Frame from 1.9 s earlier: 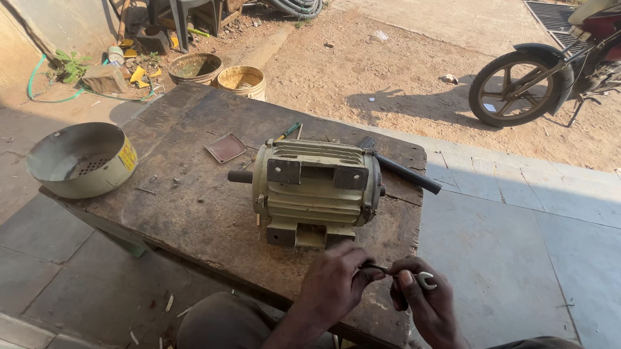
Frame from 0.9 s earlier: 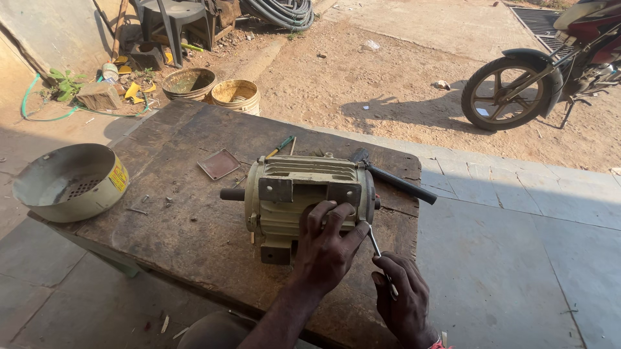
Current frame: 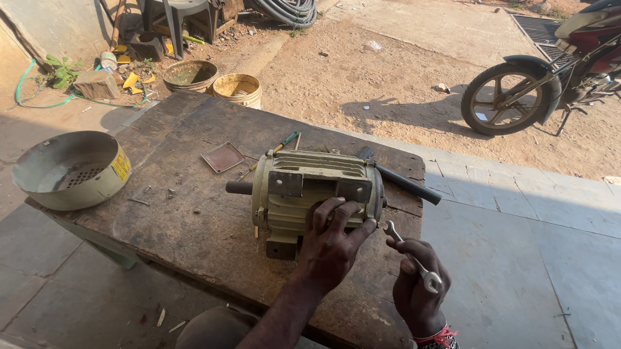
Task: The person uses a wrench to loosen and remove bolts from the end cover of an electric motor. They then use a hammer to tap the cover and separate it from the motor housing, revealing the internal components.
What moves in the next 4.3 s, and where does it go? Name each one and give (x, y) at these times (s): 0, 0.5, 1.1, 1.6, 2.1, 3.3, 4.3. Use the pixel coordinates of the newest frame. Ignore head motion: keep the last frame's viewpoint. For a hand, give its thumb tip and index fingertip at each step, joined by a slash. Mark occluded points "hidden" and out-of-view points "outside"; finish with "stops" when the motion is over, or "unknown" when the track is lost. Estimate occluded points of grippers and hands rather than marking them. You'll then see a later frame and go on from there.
silver open-ended wrench: (411, 257) (408, 214) (391, 258) (413, 220) (407, 216) (403, 237) (396, 249)
right hand: (406, 250)/(402, 241) (404, 209)/(391, 216) (380, 255)/(386, 246) (410, 214)/(402, 217) (399, 216)/(391, 220) (394, 225)/(389, 224) (384, 245)/(388, 239)

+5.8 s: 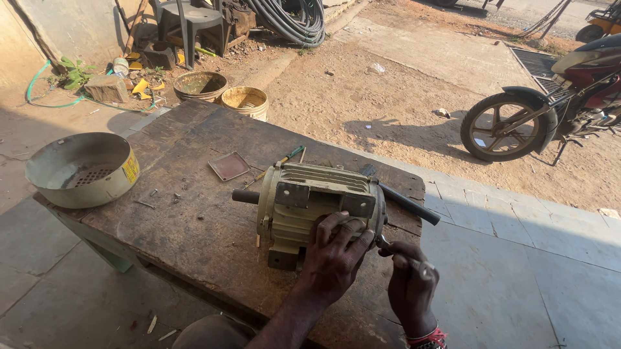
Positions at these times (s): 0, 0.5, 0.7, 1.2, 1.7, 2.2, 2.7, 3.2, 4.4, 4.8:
silver open-ended wrench: (406, 257) (393, 273) (388, 277) (410, 243) (390, 273) (401, 273) (386, 279) (410, 272) (386, 274) (400, 277)
right hand: (400, 245)/(391, 242) (377, 268)/(385, 258) (374, 272)/(382, 262) (401, 240)/(394, 241) (375, 266)/(383, 257) (387, 269)/(392, 258) (368, 278)/(376, 264) (397, 260)/(399, 254) (371, 266)/(376, 256) (381, 264)/(388, 257)

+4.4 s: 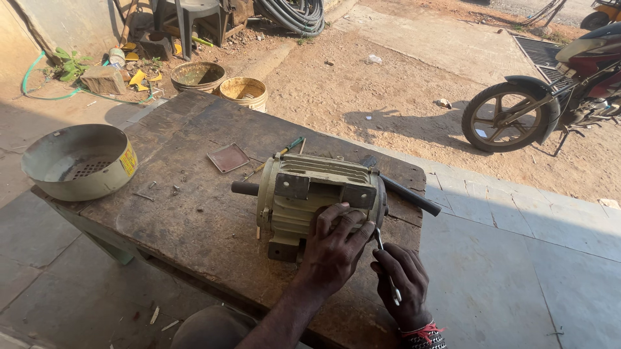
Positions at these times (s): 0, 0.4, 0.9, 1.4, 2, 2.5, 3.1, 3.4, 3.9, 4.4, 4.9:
silver open-ended wrench: (387, 267) (401, 269) (388, 268) (420, 257) (406, 236) (385, 267) (386, 263) (384, 270) (413, 259) (385, 266) (390, 266)
right hand: (372, 259)/(378, 249) (382, 257)/(389, 250) (372, 262)/(379, 251) (402, 240)/(400, 237) (386, 236)/(383, 236) (371, 258)/(376, 246) (369, 257)/(375, 248) (369, 263)/(374, 251) (394, 243)/(395, 238) (369, 255)/(375, 240) (372, 257)/(377, 248)

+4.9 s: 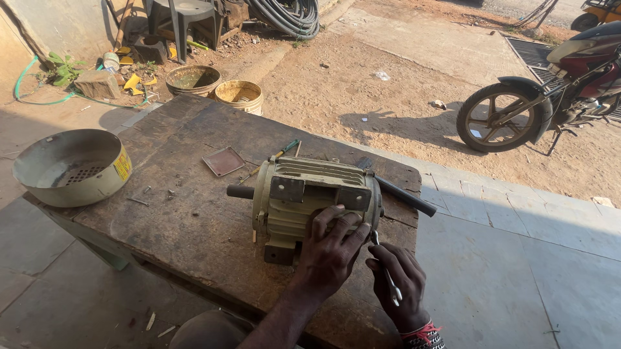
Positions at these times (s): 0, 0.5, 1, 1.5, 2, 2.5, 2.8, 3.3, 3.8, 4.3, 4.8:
silver open-ended wrench: (386, 268) (417, 248) (406, 230) (383, 228) (373, 222) (389, 245) (399, 260) (389, 273) (386, 270) (400, 264) (388, 269)
left hand: (360, 240)/(364, 225) (360, 241)/(364, 224) (360, 242)/(362, 227) (354, 241)/(361, 223) (354, 241)/(356, 223) (366, 248)/(364, 230) (368, 248)/(367, 235) (369, 238)/(369, 219) (371, 241)/(374, 229) (372, 238)/(373, 217) (372, 239)/(374, 218)
right hand: (368, 259)/(373, 250) (398, 233)/(393, 231) (390, 225)/(383, 226) (375, 227)/(363, 240) (367, 227)/(357, 235) (383, 240)/(379, 260) (396, 256)/(391, 257) (379, 272)/(386, 266) (375, 269)/(380, 261) (388, 256)/(390, 250) (375, 269)/(381, 257)

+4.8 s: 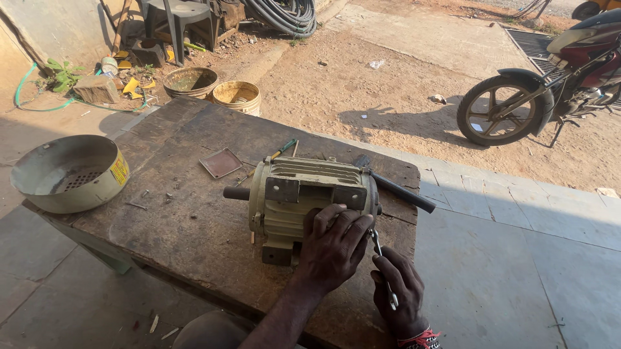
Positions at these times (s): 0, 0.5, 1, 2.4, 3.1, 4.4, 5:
silver open-ended wrench: (384, 268) (380, 268) (396, 240) (385, 263) (376, 267) (373, 268) (387, 268)
left hand: (368, 238)/(369, 217) (368, 239)/(369, 220) (366, 238)/(368, 219) (367, 239)/(367, 221) (366, 239)/(368, 219) (363, 236)/(361, 205) (363, 236)/(361, 206)
right hand: (371, 267)/(377, 256) (369, 271)/(374, 256) (384, 240)/(382, 237) (368, 251)/(371, 243) (363, 262)/(369, 244) (363, 262)/(365, 247) (369, 256)/(372, 246)

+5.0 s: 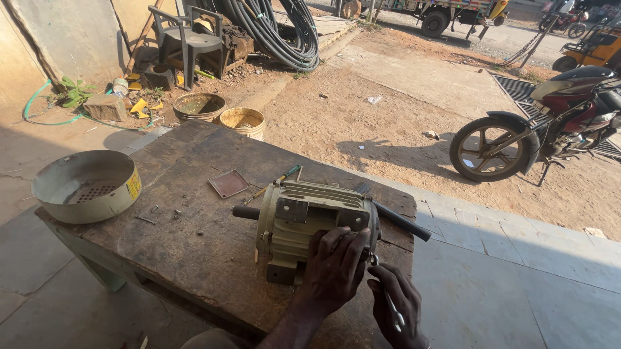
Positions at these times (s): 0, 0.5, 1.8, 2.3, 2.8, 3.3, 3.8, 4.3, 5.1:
silver open-ended wrench: (387, 292) (384, 285) (397, 267) (379, 293) (396, 276) (385, 286) (387, 297) (396, 265) (399, 260)
left hand: (365, 259)/(364, 230) (366, 259)/(366, 230) (365, 262)/(368, 241) (365, 262)/(366, 245) (362, 262)/(367, 244) (364, 263)/(368, 239) (360, 263)/(365, 234) (359, 263)/(365, 235) (361, 264)/(362, 246)
right hand: (369, 280)/(372, 269) (369, 272)/(367, 265) (402, 248)/(387, 266) (368, 291)/(376, 286) (395, 258)/(391, 266) (371, 266)/(377, 271) (374, 296)/(378, 285) (381, 258)/(382, 253) (385, 261)/(381, 263)

